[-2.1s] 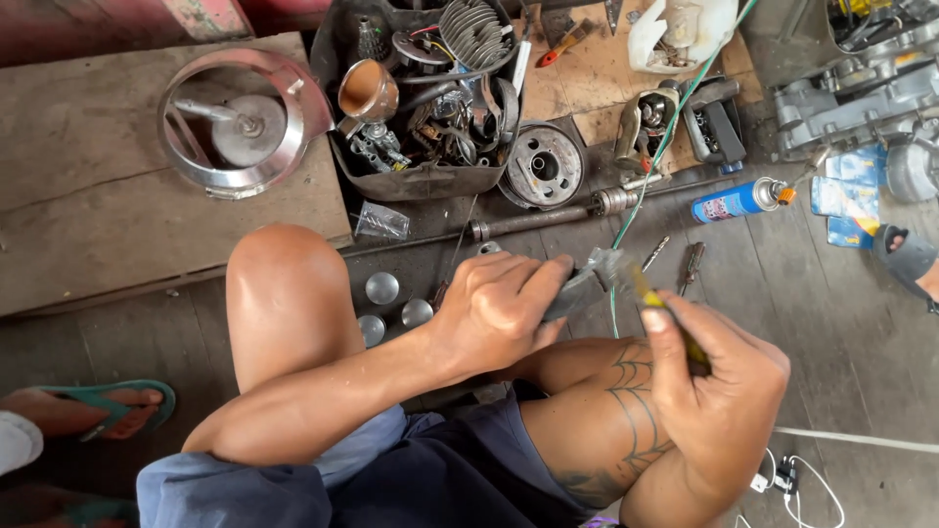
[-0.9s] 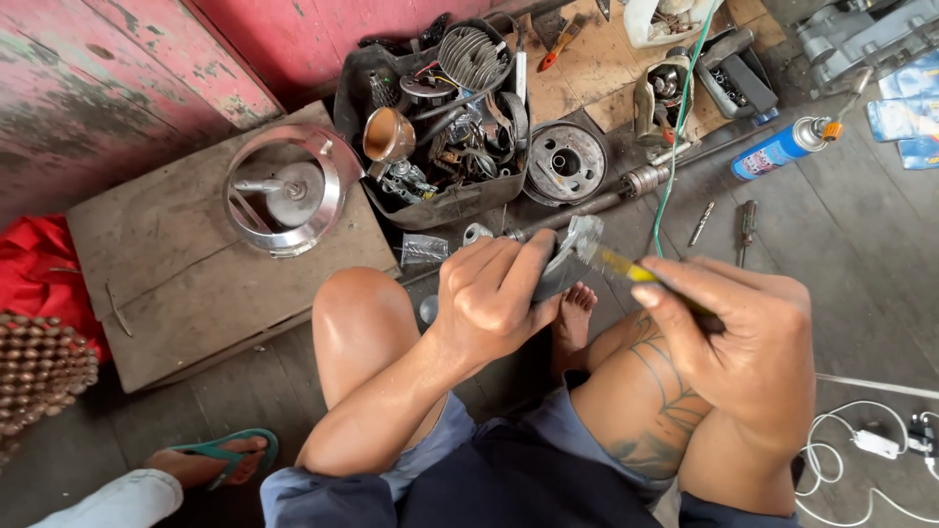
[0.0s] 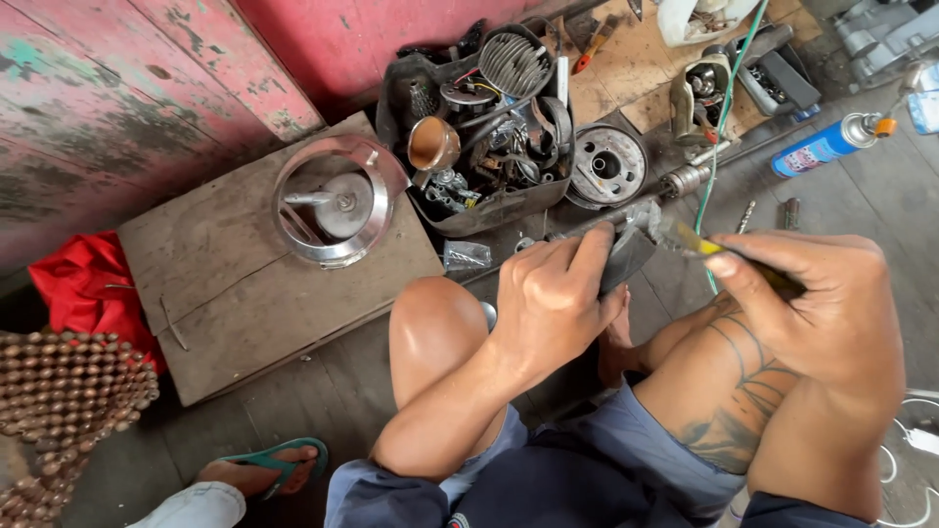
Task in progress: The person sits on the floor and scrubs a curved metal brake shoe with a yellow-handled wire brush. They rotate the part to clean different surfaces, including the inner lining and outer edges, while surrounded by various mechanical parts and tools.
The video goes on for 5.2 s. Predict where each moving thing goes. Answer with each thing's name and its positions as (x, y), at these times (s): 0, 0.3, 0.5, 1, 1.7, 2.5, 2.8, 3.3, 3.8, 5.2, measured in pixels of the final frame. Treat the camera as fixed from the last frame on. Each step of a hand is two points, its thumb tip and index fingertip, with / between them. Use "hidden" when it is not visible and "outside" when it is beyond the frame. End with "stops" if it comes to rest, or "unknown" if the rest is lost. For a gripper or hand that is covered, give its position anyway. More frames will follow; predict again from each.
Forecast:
curved metal brake shoe: (624, 252) (619, 249) (622, 249) (635, 257) (644, 257) (655, 256) (665, 262) (681, 272) (668, 275) (681, 290)
yellow-handled wire brush: (710, 249) (705, 234) (700, 253) (729, 238) (737, 244) (738, 264) (739, 253) (754, 267) (755, 284) (767, 295)
left hand: (606, 285)/(601, 237) (608, 284)/(586, 263) (600, 287)/(596, 249) (607, 288)/(608, 246) (634, 281)/(616, 240) (626, 283)/(628, 240) (641, 294)/(635, 265) (652, 303)/(652, 269) (648, 311)/(642, 279) (647, 318)/(665, 299)
right hand: (716, 259)/(715, 243) (711, 248)/(711, 231) (705, 267)/(702, 248) (732, 250)/(735, 232) (742, 254)/(744, 238) (742, 274)/(741, 260) (746, 262)/(746, 248) (762, 280)/(758, 269) (765, 298)/(762, 288) (776, 309)/(773, 300)

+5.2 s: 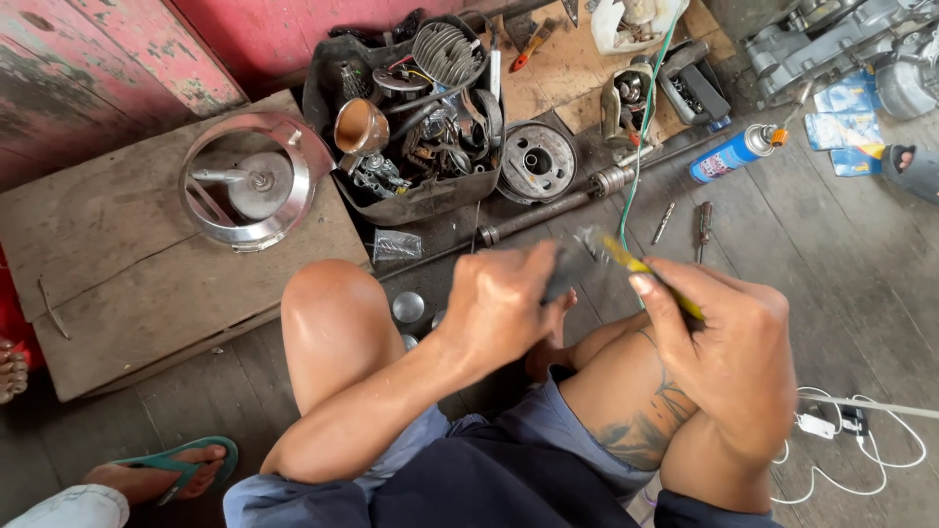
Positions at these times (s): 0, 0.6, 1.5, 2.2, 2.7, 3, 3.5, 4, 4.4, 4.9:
curved metal brake shoe: (566, 264) (568, 266) (567, 271) (560, 265) (556, 269) (560, 277) (549, 268) (553, 281) stops
yellow-handled wire brush: (637, 265) (643, 277) (639, 274) (637, 273) (633, 271) (626, 260) (616, 269) (629, 293) stops
left hand: (537, 293)/(550, 272) (567, 282)/(551, 259) (555, 289)/(566, 264) (554, 280)/(532, 272) (529, 299)/(545, 271) (565, 293)/(551, 267) (537, 293)/(528, 272) (536, 306)/(537, 281) (556, 311)/(545, 282) (553, 304)/(543, 277)
right hand: (643, 279)/(642, 271) (649, 291)/(648, 280) (644, 287)/(644, 282) (641, 286)/(644, 277) (636, 284)/(638, 278) (629, 274)/(632, 267) (621, 287)/(620, 275) (636, 308)/(632, 297) (642, 314)/(634, 312) (643, 314)/(637, 314)

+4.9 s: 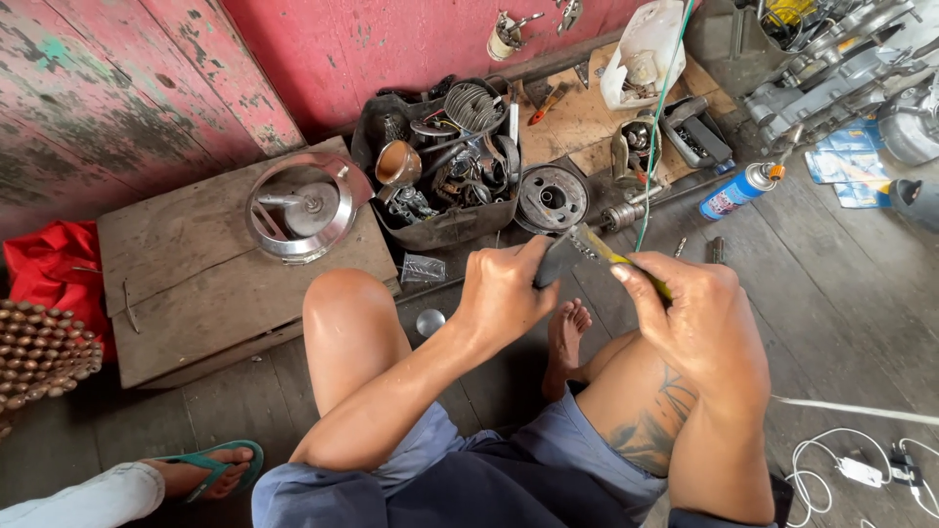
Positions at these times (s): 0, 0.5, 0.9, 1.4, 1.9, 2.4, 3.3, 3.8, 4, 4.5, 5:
curved metal brake shoe: (555, 260) (554, 260) (549, 252) (565, 264) (518, 269) (525, 276) (529, 267) (525, 249) (524, 254) stops
yellow-handled wire brush: (618, 260) (617, 258) (621, 264) (626, 248) (644, 247) (666, 253) (608, 243) (589, 230) (580, 243) (578, 245) (569, 249)
left hand: (555, 281)/(545, 256) (554, 284)/(545, 258) (532, 275)/(534, 261) (547, 284)/(548, 273) (508, 264)/(515, 254) (536, 262)/(563, 251) (540, 216)/(565, 236) (527, 185)/(556, 215) (524, 197)/(544, 234) (521, 201)/(545, 227) (514, 204)/(540, 229)
right hand: (626, 273)/(623, 276) (623, 273)/(623, 269) (627, 277)/(629, 282) (630, 258)/(626, 266) (650, 254)/(647, 266) (681, 248)/(663, 266) (609, 242)/(618, 250) (599, 236)/(602, 251) (589, 244)/(593, 261) (585, 248)/(591, 260) (579, 256)/(586, 275)

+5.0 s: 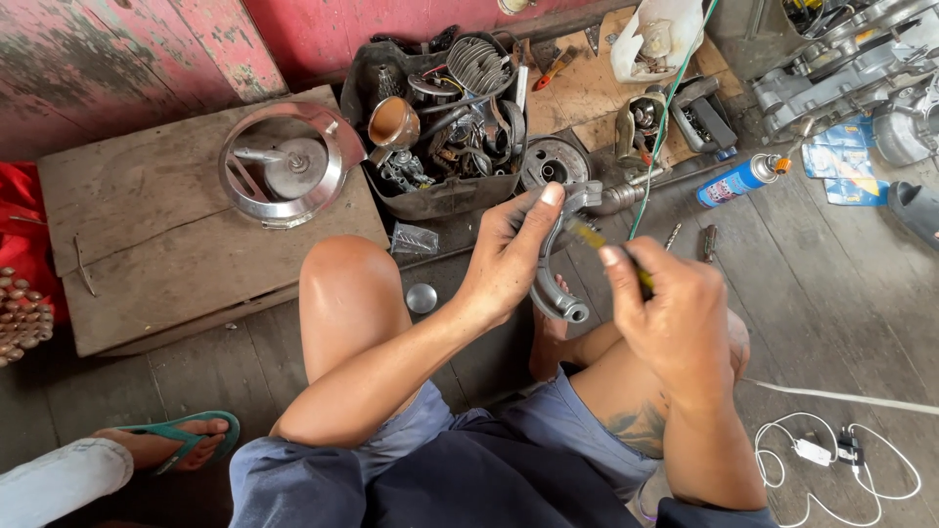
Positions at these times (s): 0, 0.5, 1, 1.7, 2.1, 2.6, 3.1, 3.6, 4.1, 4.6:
curved metal brake shoe: (550, 249) (548, 245) (536, 233) (539, 190) (553, 204) (560, 205) (559, 232) (587, 255) (533, 196) (538, 204)
yellow-handled wire brush: (602, 245) (591, 263) (580, 277) (577, 274) (573, 278) (574, 279) (605, 302) (598, 288) (593, 276) (584, 267)
left hand: (549, 191)/(573, 220) (545, 184)/(562, 216) (550, 177)/(576, 193) (531, 190)/(552, 176) (551, 202)/(572, 184) (566, 212)/(575, 187) (549, 265)/(590, 205) (606, 292)/(624, 220) (540, 150)/(571, 141) (536, 146)/(569, 155)
right hand: (613, 254)/(618, 274) (599, 262)/(606, 289) (590, 276)/(603, 296) (587, 278)/(614, 301) (583, 275)/(597, 304) (585, 286)/(605, 301) (613, 301)/(637, 320) (603, 305)/(631, 325) (600, 298)/(605, 261) (593, 280)/(587, 277)

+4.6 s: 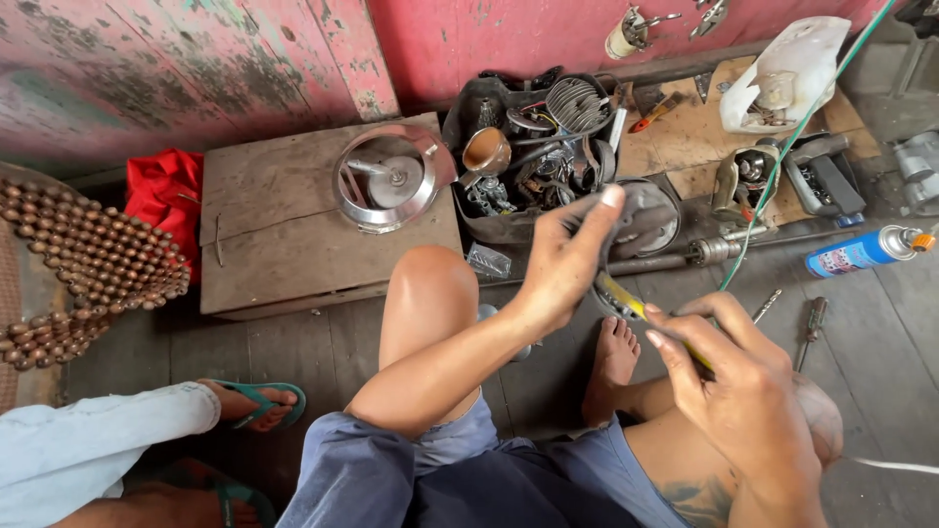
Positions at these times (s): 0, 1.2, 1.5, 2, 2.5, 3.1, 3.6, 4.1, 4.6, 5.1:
curved metal brake shoe: (610, 246) (613, 232) (608, 237) (601, 232) (607, 238) (582, 218) (590, 224) (589, 216) (584, 224) (601, 228)
yellow-handled wire brush: (650, 315) (650, 313) (657, 313) (661, 307) (645, 298) (626, 287) (633, 290) (633, 287) (736, 317) (628, 276)
left hand: (616, 192)/(650, 204) (616, 197)/(645, 186) (610, 187)/(642, 188) (590, 181)/(623, 193) (590, 200)/(621, 182) (566, 166)/(604, 158) (569, 181)/(604, 168) (566, 176)/(597, 166) (558, 174)/(591, 165) (587, 192)/(616, 185)
right hand: (657, 331)/(652, 326) (663, 326)/(657, 320) (670, 330)/(667, 327) (672, 328)/(666, 312) (656, 318)/(654, 312) (662, 344)/(640, 286) (660, 340)/(642, 281) (652, 332)/(636, 271) (726, 352)/(758, 296) (660, 334)/(646, 280)

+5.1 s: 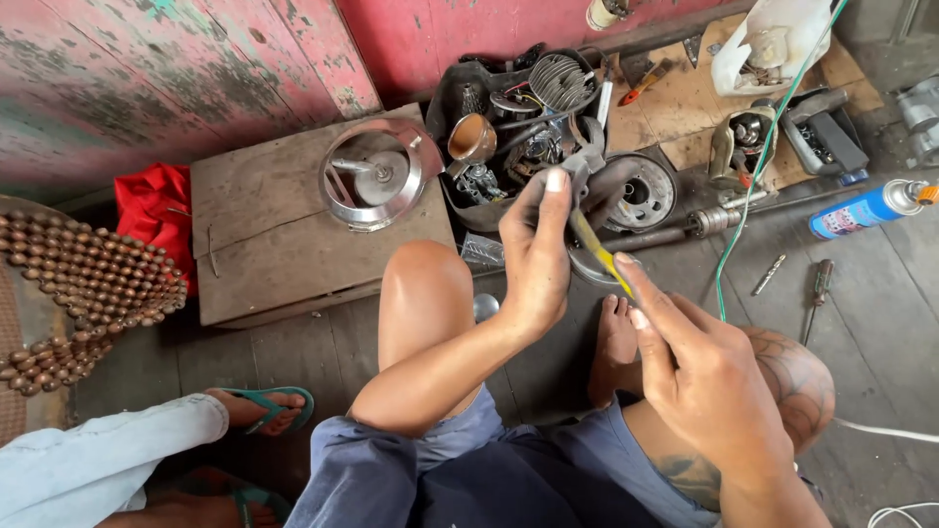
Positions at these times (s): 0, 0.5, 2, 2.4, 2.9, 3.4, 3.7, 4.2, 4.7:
curved metal brake shoe: (577, 213) (590, 227) (570, 217) (579, 230) (564, 214) (572, 211) (561, 216) (569, 220) (568, 213)
yellow-handled wire brush: (607, 261) (622, 268) (628, 279) (618, 279) (592, 259) (606, 265) (610, 277) (622, 290) (620, 282)
left hand: (558, 177)/(589, 167) (572, 180)/(608, 163) (549, 179)/(579, 171) (557, 189)/(590, 191) (539, 171)/(575, 157) (558, 171)/(592, 159) (544, 155)/(587, 153) (572, 158)/(610, 159) (568, 150)/(609, 156)
right hand: (644, 319)/(626, 264) (653, 323)/(631, 263) (674, 330)/(644, 276) (646, 335)/(630, 273) (616, 322)/(606, 259) (648, 318)/(621, 264) (657, 330)/(629, 282) (683, 341)/(644, 294) (679, 327)/(640, 284)

